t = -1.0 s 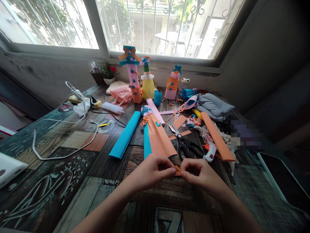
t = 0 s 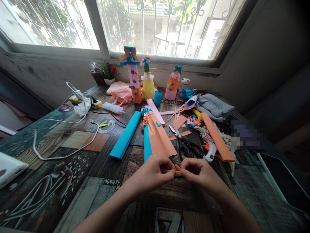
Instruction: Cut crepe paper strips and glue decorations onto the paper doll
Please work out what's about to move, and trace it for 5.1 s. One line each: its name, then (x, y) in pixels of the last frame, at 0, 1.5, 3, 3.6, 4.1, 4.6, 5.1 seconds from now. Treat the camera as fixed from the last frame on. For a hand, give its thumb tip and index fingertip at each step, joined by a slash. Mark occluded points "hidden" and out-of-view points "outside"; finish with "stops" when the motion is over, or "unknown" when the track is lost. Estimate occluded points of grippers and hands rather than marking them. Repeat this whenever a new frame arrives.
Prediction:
small orange crepe paper strip: (177, 169) (170, 151) (174, 128) (174, 128) (176, 126) (181, 112) hidden
black-handled scissors: (182, 140) (180, 141) (186, 148) (186, 148) (188, 146) (214, 134) (221, 134)
left hand: (174, 174)/(175, 178) (170, 154)/(168, 159) (176, 129)/(175, 133) (175, 129)/(176, 134) (179, 127)/(178, 131) (184, 115)/(181, 117) (179, 118)/(176, 117)
right hand: (179, 171)/(184, 177) (184, 150)/(188, 145) (183, 165)/(187, 159) (183, 163)/(187, 160) (184, 157)/(190, 156) (207, 140)/(212, 147) (213, 140)/(215, 146)

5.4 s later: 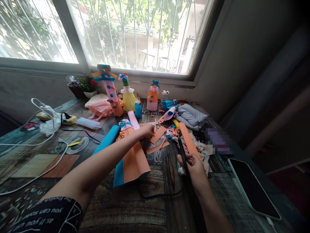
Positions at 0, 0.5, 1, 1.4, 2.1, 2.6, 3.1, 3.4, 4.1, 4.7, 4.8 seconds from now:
small orange crepe paper strip: hidden hidden (140, 157) (155, 181) (140, 177) (114, 167) (114, 169) (114, 170) (114, 171) (122, 163) (128, 155)
black-handled scissors: (183, 151) (171, 147) (170, 153) (170, 160) (162, 163) (142, 185) (138, 187) (138, 187) (140, 189) (142, 182) (147, 176)
left hand: (155, 134)/(153, 133) (154, 131)/(151, 132) (146, 154)/(148, 156) (153, 183)/(156, 183) (138, 179)/(136, 186) (110, 168)/(109, 177) (112, 169)/(110, 175) (112, 170)/(109, 177) (112, 171)/(108, 178) (120, 162)/(117, 169) (128, 154)/(126, 159)
right hand: (178, 157)/(183, 159) (174, 163)/(179, 163) (162, 166)/(163, 168) (156, 177)/(160, 175) (152, 185)/(159, 183) (135, 215)/(148, 204) (129, 216)/(146, 206) (131, 213)/(146, 207) (135, 214)/(147, 209) (138, 204)/(150, 202) (144, 195)/(153, 195)

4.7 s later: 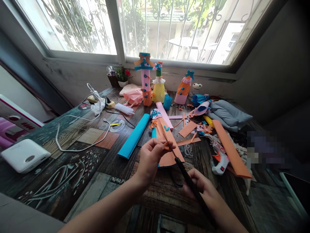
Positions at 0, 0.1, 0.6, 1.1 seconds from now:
small orange crepe paper strip: (168, 145) (174, 139) (206, 124) hidden
black-handled scissors: (182, 168) (188, 163) (216, 146) (209, 144)
left hand: (166, 144)/(163, 149) (174, 138)/(172, 142) (208, 121)/(208, 123) (218, 128)/(212, 130)
right hand: (182, 185)/(189, 187) (188, 179)/(192, 182) (216, 153)/(215, 163) (208, 157)/(208, 155)

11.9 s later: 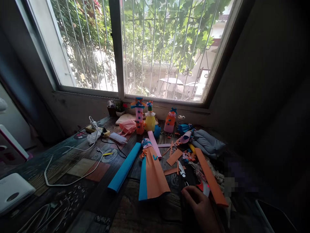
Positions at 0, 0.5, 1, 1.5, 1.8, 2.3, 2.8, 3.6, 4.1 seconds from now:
small orange crepe paper strip: hidden hidden hidden (169, 192) (156, 182) (153, 187) (155, 191) (159, 192) (155, 170)
white hot glue gun: (205, 188) (205, 188) (205, 188) (205, 188) (205, 188) (204, 187) (205, 188) (218, 181) (203, 171)
right hand: (183, 190)/(183, 193) (182, 191)/(183, 194) (178, 193)/(177, 193) (185, 191)/(179, 191) (198, 192)/(201, 203) (197, 192)/(197, 193) (201, 190)/(208, 206) (214, 186)/(213, 185) (193, 171)/(195, 166)

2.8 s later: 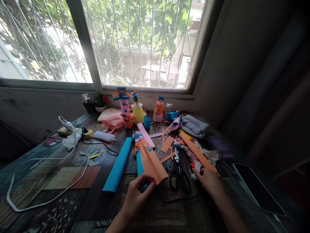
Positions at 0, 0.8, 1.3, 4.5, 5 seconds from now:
small orange crepe paper strip: (155, 182) (159, 181) (152, 162) (147, 172) (146, 172)
white hot glue gun: (197, 166) (208, 158) (197, 153) hidden hidden
left hand: (155, 183)/(155, 183) (159, 183)/(158, 184) (154, 163)/(152, 161) (146, 171)/(147, 170) (146, 171)/(147, 170)
right hand: (193, 169)/(200, 179) (205, 163)/(204, 162) (188, 155)/(189, 150) unknown

